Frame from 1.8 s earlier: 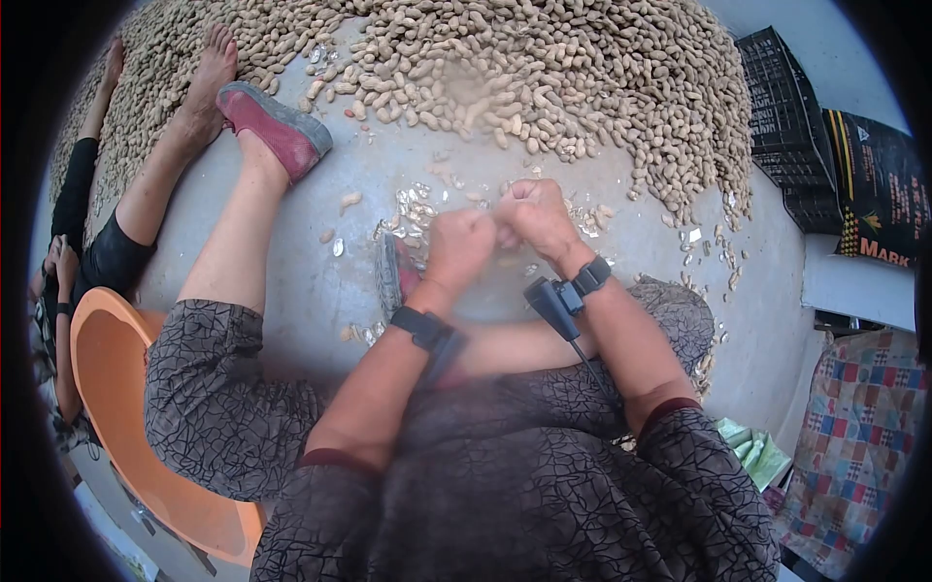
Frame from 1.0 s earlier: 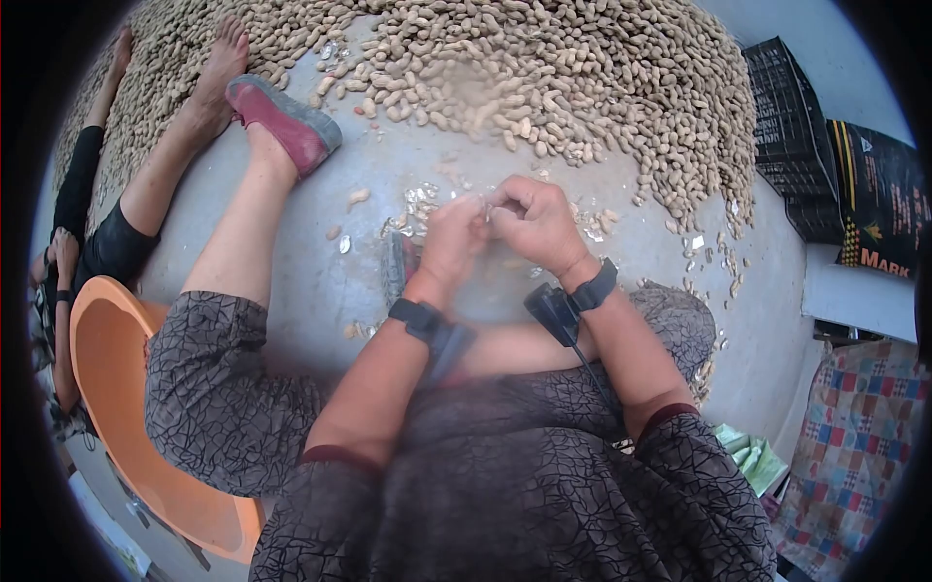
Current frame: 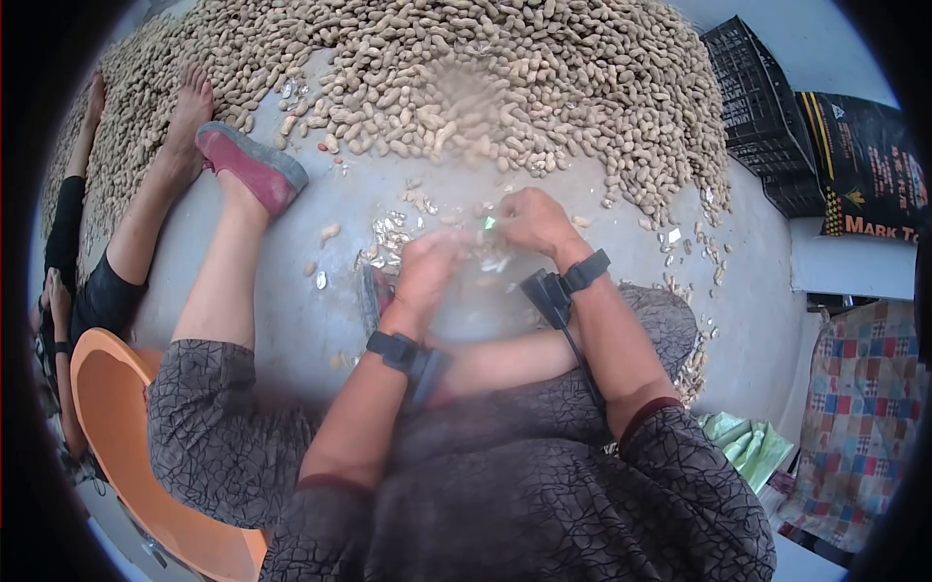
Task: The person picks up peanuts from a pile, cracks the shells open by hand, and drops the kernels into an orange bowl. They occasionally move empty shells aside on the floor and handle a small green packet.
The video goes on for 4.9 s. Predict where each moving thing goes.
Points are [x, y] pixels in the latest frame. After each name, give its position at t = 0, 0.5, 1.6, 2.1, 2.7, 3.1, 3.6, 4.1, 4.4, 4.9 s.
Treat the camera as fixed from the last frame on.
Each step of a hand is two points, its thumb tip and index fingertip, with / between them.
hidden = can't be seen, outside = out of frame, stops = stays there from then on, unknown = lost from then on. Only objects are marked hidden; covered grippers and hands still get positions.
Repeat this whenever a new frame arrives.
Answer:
peanut in shell: hidden [550, 170] [470, 230] [468, 234] [463, 228] [455, 229] [460, 230] hidden hidden hidden
left hand: [456, 235]/[467, 238] [457, 237]/[467, 239] [459, 238]/[463, 229] [460, 242]/[465, 231] [454, 232]/[461, 225] [447, 226]/[454, 224] [454, 237]/[464, 230] [450, 229]/[459, 231] [454, 228]/[465, 233] [453, 232]/[465, 238]
right hand: [502, 218]/[506, 220] [546, 177]/[548, 173] [474, 232]/[470, 229] [474, 233]/[474, 237] [475, 222]/[472, 226] [467, 225]/[464, 226] [470, 228]/[465, 231] [510, 190]/[511, 185] [542, 175]/[542, 163] [547, 173]/[545, 167]

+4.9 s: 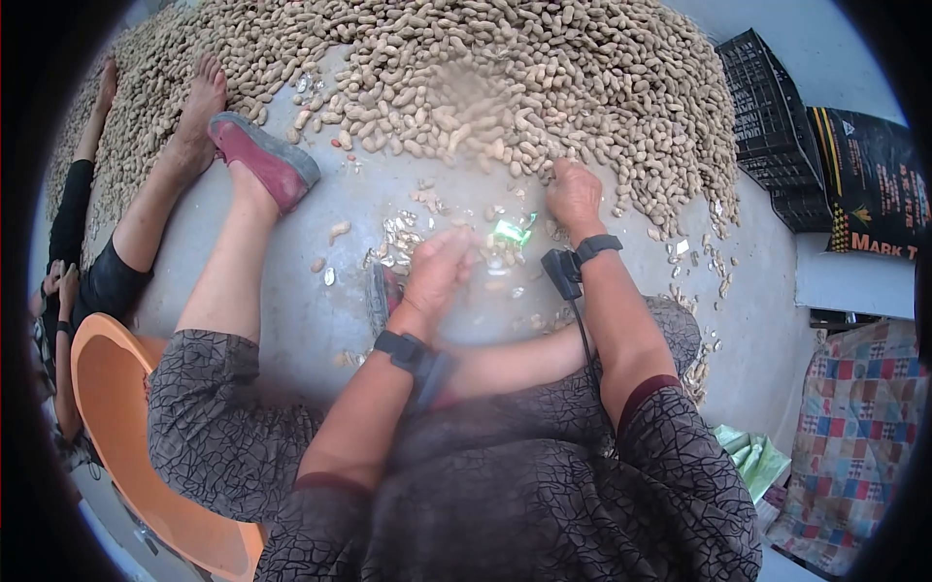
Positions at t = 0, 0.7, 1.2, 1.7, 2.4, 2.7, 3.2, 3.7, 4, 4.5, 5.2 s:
peanut in shell: [552, 172] [476, 223] [476, 234] [471, 237] [461, 234] [464, 237] [469, 244] [457, 256] [446, 261] hidden hidden
handful of red peanut kernels: hidden hidden hidden hidden hidden hidden hidden hidden hidden [390, 269] [322, 258]
bunch of empty peanut shells: [399, 236] [399, 236] [399, 236] [399, 236] [399, 236] [399, 236] [399, 236] [399, 236] [399, 236] [403, 243] [408, 253]
left hand: [465, 235]/[477, 242] [466, 231]/[472, 226] [471, 236]/[473, 239] [460, 231]/[469, 229] [455, 229]/[465, 233] [461, 240]/[467, 237] [462, 247]/[468, 244] [457, 255]/[465, 249] [445, 261]/[458, 247] [380, 240]/[392, 232] [295, 227]/[306, 231]
right hand: [559, 180]/[558, 173] [485, 213]/[484, 217] [480, 230]/[480, 236] [474, 227]/[478, 232] [469, 236]/[473, 240] [472, 239]/[472, 241] [473, 244]/[475, 238] [465, 262]/[469, 251] [457, 272]/[458, 260] [464, 256]/[469, 248] [407, 255]/[400, 231]

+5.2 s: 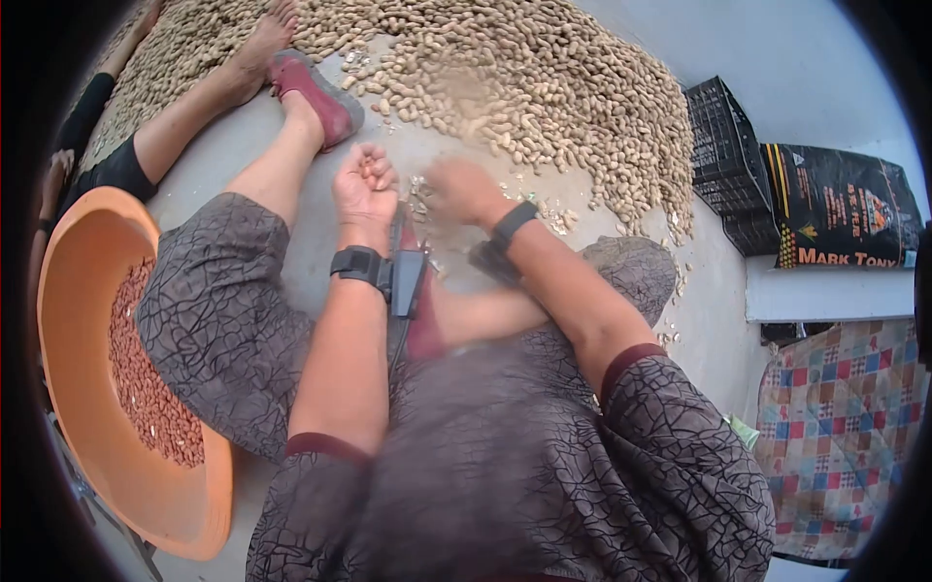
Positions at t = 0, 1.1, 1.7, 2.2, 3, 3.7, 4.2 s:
handful of red peanut kernels: [373, 175] [390, 181] [390, 168] [388, 163] [399, 172] [405, 170] [411, 170]
bunch of empty peanut shells: [428, 204] [502, 222] [506, 254] hidden hidden hidden hidden
left hand: [357, 143]/[367, 148] [389, 146]/[393, 150] [387, 141]/[390, 146] [383, 139]/[390, 143] [394, 142]/[402, 146] [405, 140]/[412, 145] [410, 142]/[417, 146]
right hand: [433, 199]/[429, 180] [513, 223]/[516, 216] [505, 246]/[501, 244] [421, 202]/[412, 199] [619, 194]/[603, 193] [560, 201]/[546, 196] [559, 218]/[538, 215]

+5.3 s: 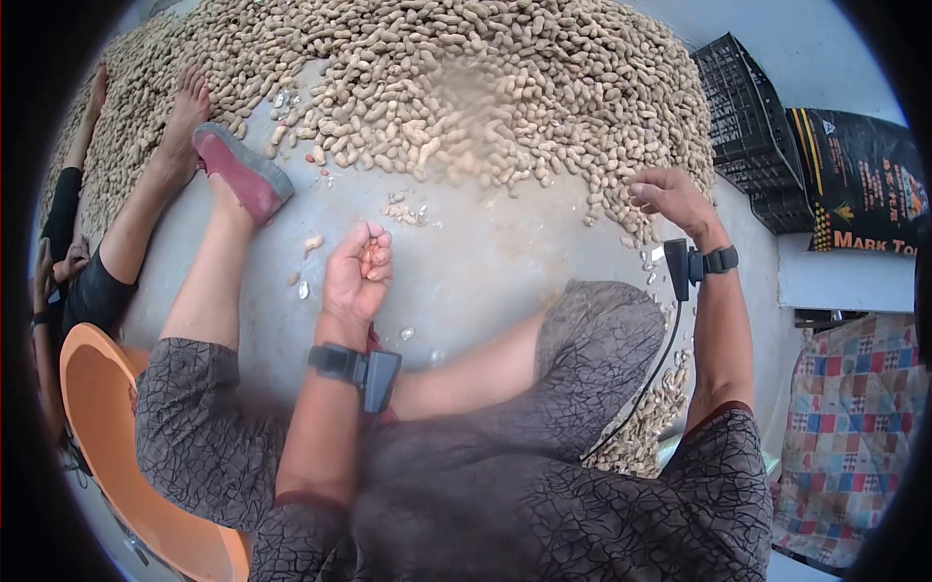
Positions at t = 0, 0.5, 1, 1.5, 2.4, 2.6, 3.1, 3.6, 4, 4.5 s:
peanut in shell: hidden hidden hidden [487, 158] [388, 220] [383, 237] [398, 249] [403, 256] [408, 255] [415, 251]
left hand: [360, 221]/[373, 230] [370, 228]/[380, 235] [364, 226]/[376, 233] [375, 224]/[385, 233] [373, 243]/[379, 223] [373, 250]/[377, 230] [391, 255]/[397, 255] [401, 268]/[413, 259] [405, 264]/[414, 261] [407, 252]/[415, 254]
right hand: [636, 186]/[630, 188] [544, 178]/[540, 161] [501, 162]/[489, 151] [488, 181]/[486, 172] [403, 208]/[397, 208] [394, 230]/[385, 234] [406, 246]/[400, 251] [408, 263]/[403, 260] [412, 263]/[405, 260] [422, 248]/[418, 249]

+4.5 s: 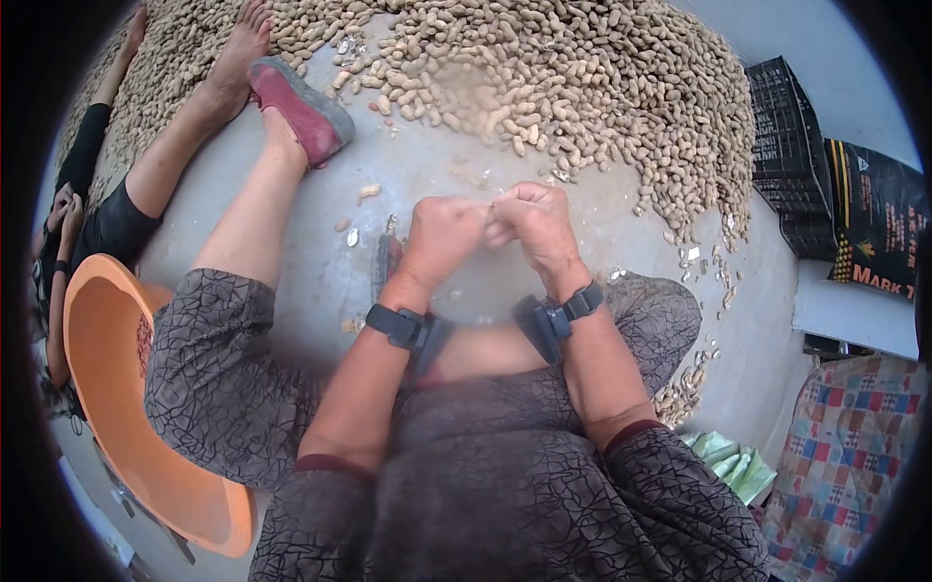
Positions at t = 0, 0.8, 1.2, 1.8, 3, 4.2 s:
peanut in shell: [489, 210] [460, 202] hidden hidden hidden hidden
peanut in shell: hidden hidden hidden hidden [497, 174] [489, 209]
left hand: [481, 210]/[486, 213] [448, 194]/[458, 200] [453, 183]/[469, 196] [467, 193]/[481, 206] [442, 195]/[455, 203] [473, 209]/[480, 208]
right hand: [499, 207]/[493, 208] [477, 215]/[474, 206] [483, 223]/[482, 219] [599, 122]/[625, 120] [504, 176]/[502, 168] [494, 202]/[497, 207]

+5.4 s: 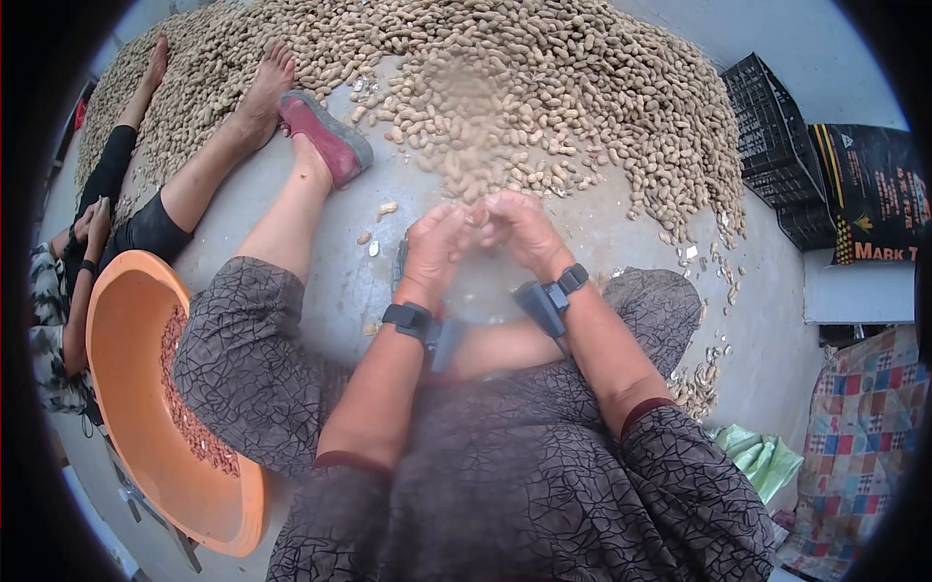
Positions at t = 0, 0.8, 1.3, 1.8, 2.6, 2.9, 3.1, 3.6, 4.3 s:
peanut in shell: [479, 212] [457, 214] [490, 216] hidden hidden hidden hidden hidden hidden
peanut in shell: hidden hidden hidden [484, 239] [485, 222] [488, 212] [501, 200] [463, 210] [467, 223]
handful of red peanut kernels: hidden hidden [460, 238] [223, 223] hidden hidden hidden hidden hidden
left hand: [461, 209]/[465, 209] [448, 205]/[465, 221] [456, 207]/[466, 213] [208, 160]/[244, 146] [112, 341]/[126, 315] [451, 180]/[453, 160] [493, 191]/[490, 176] [454, 211]/[456, 208] [479, 237]/[486, 216]
right hand: [490, 200]/[482, 208] [468, 222]/[472, 225] [495, 202]/[494, 212] [492, 250]/[498, 248] [491, 228]/[488, 232] [495, 212]/[484, 210] [511, 197]/[494, 200] [477, 205]/[470, 202] [467, 219]/[458, 220]

